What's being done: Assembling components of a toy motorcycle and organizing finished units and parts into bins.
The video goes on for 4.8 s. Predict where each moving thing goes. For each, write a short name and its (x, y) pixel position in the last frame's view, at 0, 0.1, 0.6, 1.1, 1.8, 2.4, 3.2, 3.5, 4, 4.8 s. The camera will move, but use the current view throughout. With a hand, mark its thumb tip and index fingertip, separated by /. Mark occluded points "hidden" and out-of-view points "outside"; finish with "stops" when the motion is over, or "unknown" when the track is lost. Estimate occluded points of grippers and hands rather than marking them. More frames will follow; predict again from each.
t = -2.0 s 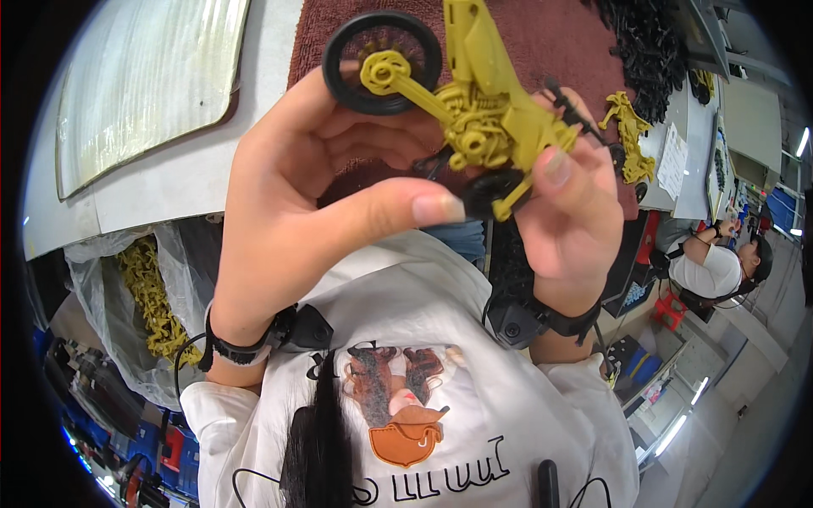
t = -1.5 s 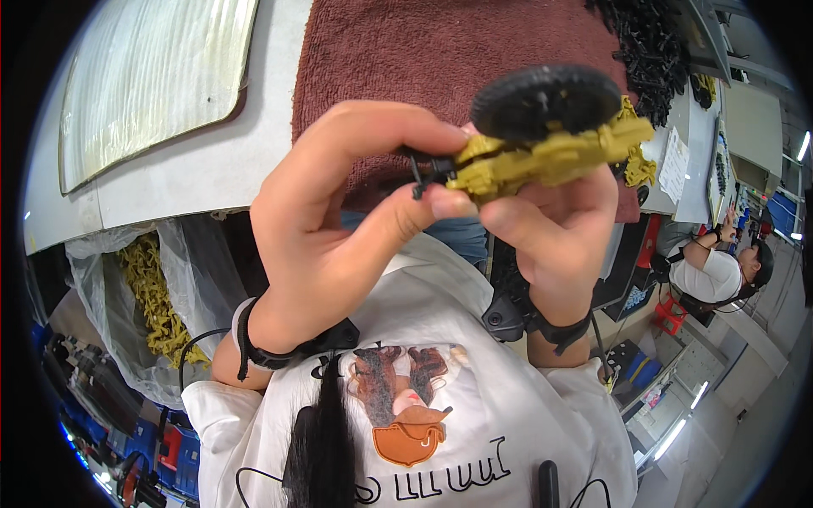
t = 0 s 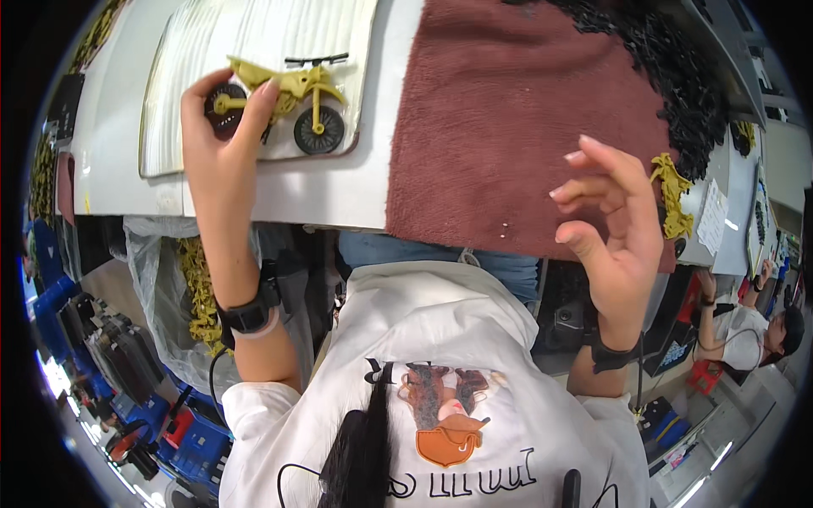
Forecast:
yellow motorcycle body half with inner pegs: hidden hidden (673, 221) (652, 187) (550, 159) (550, 159) (550, 159) (551, 139) (551, 140) (556, 145)
black spoked toy wheel: hidden hidden (643, 219) (639, 225) (580, 207) (547, 170) (504, 129) (508, 140) (508, 155) (512, 166)
black spoked toy wheel: hidden hidden hidden (667, 250) hidden hidden (603, 209) (607, 210) (593, 170) (595, 179)
small black toy kickstand: hidden hidden hidden hidden outside (412, 153) hidden hidden hidden hidden
left hand: (267, 83)/(237, 69) (268, 98)/(238, 86) (333, 143)/(327, 94) outside outside (397, 155)/(413, 125) (460, 166)/(469, 156) (493, 175)/(500, 167) (483, 187)/(490, 178) (475, 210)/(478, 193)
right hand: (546, 236)/(584, 143) (568, 229)/(598, 160) (664, 234)/(679, 209) (660, 192)/(661, 177) (581, 229)/(594, 196) (558, 199)/(566, 154) (589, 206)/(611, 166) (596, 225)/(617, 194) (577, 188)/(603, 156) (649, 76)/(659, 72)

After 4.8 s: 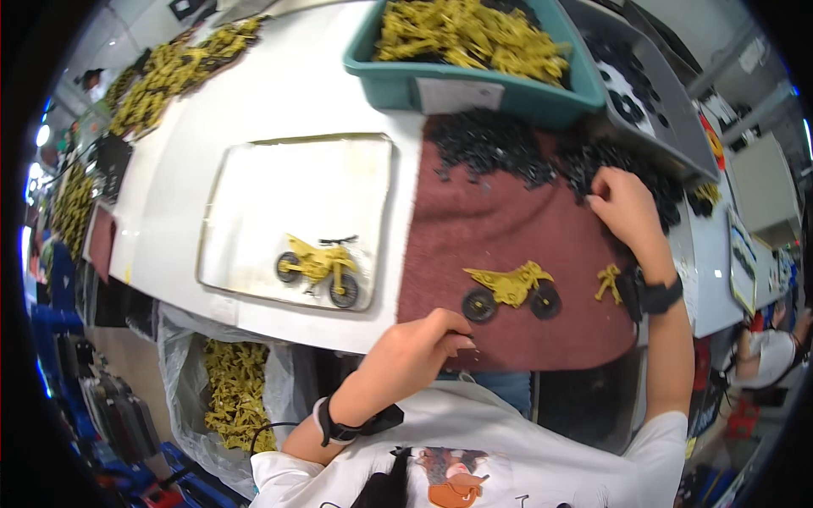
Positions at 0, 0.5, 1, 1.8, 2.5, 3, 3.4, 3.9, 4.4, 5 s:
small black toy kickstand: hidden hidden hidden hidden hidden (454, 442) (456, 405) (453, 403) hidden hidden
black toy handlebar: hidden (576, 268) (596, 286) (583, 275) (575, 265) (575, 265) (575, 265) (575, 265) (575, 265) hidden
left hand: (456, 340)/(457, 328) (447, 339)/(436, 334) (427, 363)/(419, 357) (443, 339)/(440, 334) (450, 447)/(446, 442) (454, 447)/(449, 437) (448, 410)/(443, 397) (448, 410)/(449, 397) (321, 364)/(324, 359) (324, 476)/(322, 473)
right hand: (593, 199)/(602, 190) (587, 271)/(575, 252) (577, 289)/(586, 272) (579, 282)/(587, 267) (485, 466)/(482, 457) (459, 449)/(458, 439) (464, 406)/(466, 398) (461, 407)/(457, 398) (628, 272)/(625, 262) (569, 216)/(563, 202)

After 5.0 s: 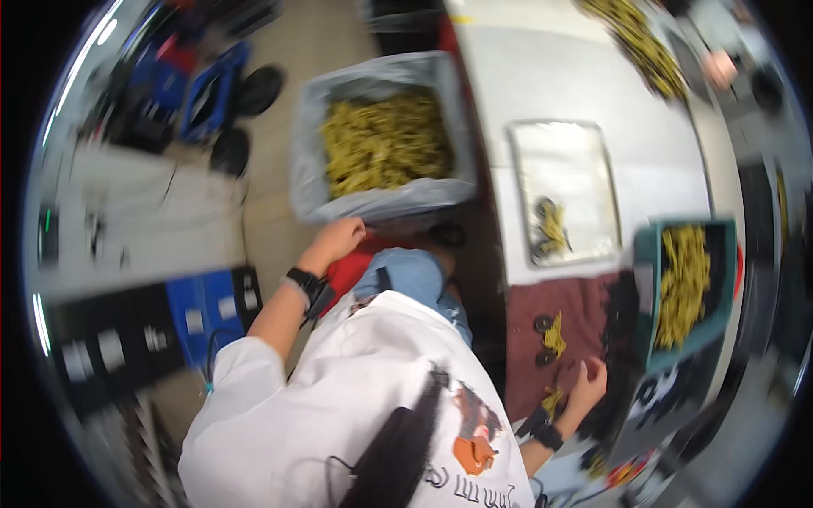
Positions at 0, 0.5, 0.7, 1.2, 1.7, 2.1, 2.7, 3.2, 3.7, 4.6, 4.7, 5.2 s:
gray crate with plastic liner: hidden (240, 372) (240, 372) (240, 372) (240, 372) (240, 372) (240, 367) (247, 392) (257, 447) (221, 402) (204, 358) (326, 13)
left hand: (362, 235)/(360, 232) (341, 324)/(344, 330) (313, 312)/(317, 317) (191, 321)/(192, 321) (206, 374)/(209, 374) (275, 379)/(279, 376) (270, 341)/(271, 337) (254, 306)/(255, 294) (242, 309)/(246, 302) (219, 293)/(245, 328) (220, 257)/(249, 294) (352, 105)/(406, 154)
right hand: (585, 363)/(592, 357) (565, 262)/(564, 251) (480, 206)/(476, 194) (259, 151)/(255, 145) (137, 254)/(135, 252) (200, 357)/(203, 356) (246, 348)/(241, 349) (253, 388)/(251, 388) (220, 454)/(221, 448) (129, 425)/(133, 440) (121, 396)/(121, 406) unknown

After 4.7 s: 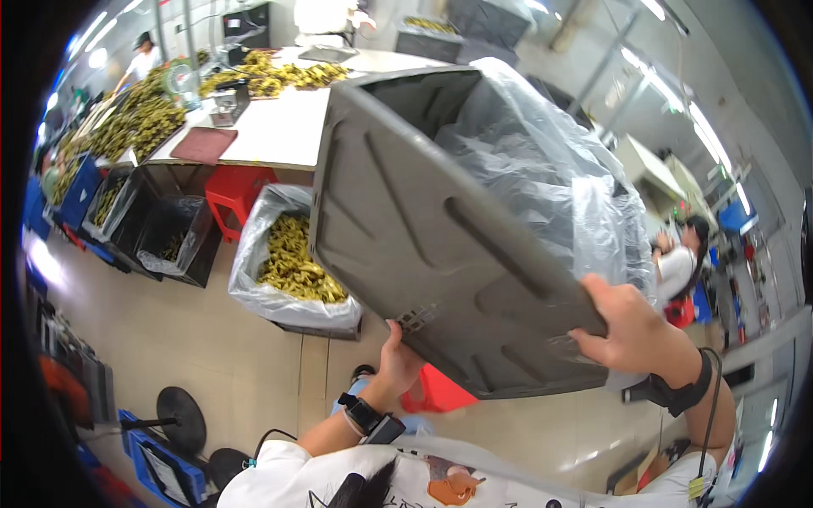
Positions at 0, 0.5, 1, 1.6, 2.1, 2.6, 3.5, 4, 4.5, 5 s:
gray crate with plastic liner: (483, 235) (373, 76) (376, 61) (402, 24) (460, 15) stops
left hand: (391, 316)/(426, 309) (343, 155)/(381, 143) (352, 121)/(374, 111) (369, 84)/(369, 90) (359, 175)/(359, 175) (356, 183)/(357, 186) (334, 198)/(338, 208) stops
right hand: (577, 337)/(581, 296) (441, 49)/(421, 31) (431, 36)/(419, 25) (423, 34)/(421, 22) (487, 93)/(481, 90) (509, 150)/(507, 150) (514, 213)/(515, 211) (516, 221)/(517, 219) (510, 219)/(511, 217) (507, 219)/(507, 217)

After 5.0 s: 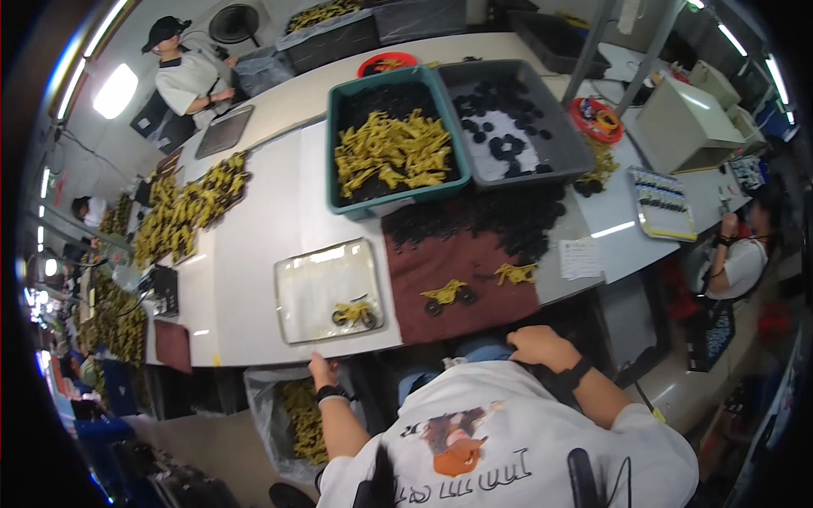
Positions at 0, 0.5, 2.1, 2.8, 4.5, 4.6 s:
black toy handlebar: (484, 276) (484, 276) (484, 276) (484, 276) (495, 304) (493, 302)
left hand: (310, 349)/(322, 351) (308, 347)/(319, 348) (302, 371)/(309, 368) (310, 358)/(321, 367) (472, 263)/(475, 253) (472, 263)/(476, 253)
right hand: (513, 360)/(514, 346) (512, 357)/(513, 346) (498, 305)/(497, 298) (508, 275)/(507, 266) (500, 310)/(502, 303) (495, 307)/(497, 301)

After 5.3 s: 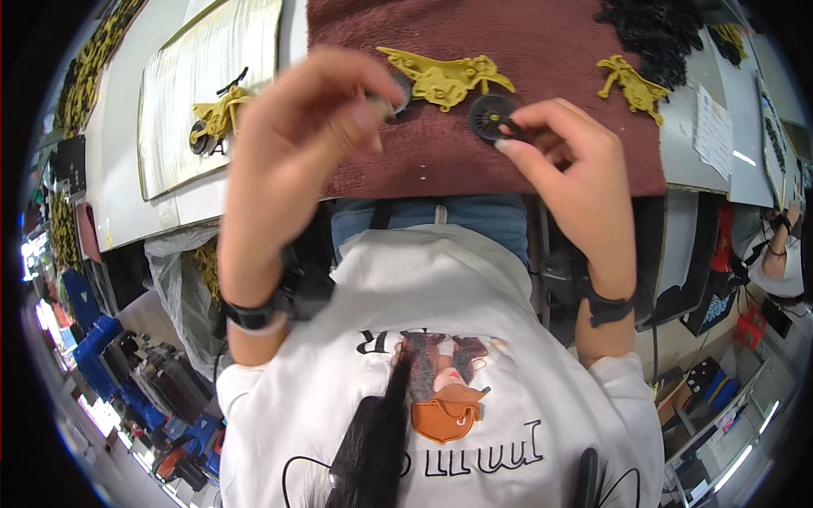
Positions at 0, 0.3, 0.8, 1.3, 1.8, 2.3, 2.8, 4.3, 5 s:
yellow motorcycle body half with inner pegs: (443, 80) (443, 80) (443, 80) (443, 80) (443, 80) (443, 80) (443, 80) (458, 103) (449, 112)
yellow motorcycle body cover half: (636, 89) (636, 89) (636, 89) (636, 89) (636, 89) (636, 89) (636, 89) (469, 99) (456, 107)
black spoked toy wheel: (493, 117) (493, 117) (493, 117) (493, 117) (493, 117) (493, 117) (493, 117) (499, 136) hidden
small black toy kickstand: (381, 108) (410, 148) (420, 135) (439, 123) hidden hidden hidden hidden hidden
black toy handlebar: (511, 127) (536, 94) (517, 102) (541, 104) (521, 48) (474, 49) (480, 54) (491, 61) (472, 59)
left hand: (383, 106)/(392, 92) (410, 161)/(413, 124) (401, 140)/(410, 117) (435, 133)/(414, 136) (441, 127)/(418, 135) (437, 132)/(426, 135) (444, 125)/(421, 135) (435, 115)/(450, 62) (414, 115)/(412, 88)
right hand: (511, 145)/(518, 125) (523, 111)/(528, 96) (506, 120)/(510, 101) (525, 122)/(528, 96) (517, 62)/(521, 44) (481, 64)/(488, 56) (492, 64)/(532, 42) (493, 88)/(496, 63) (482, 112)/(508, 59)

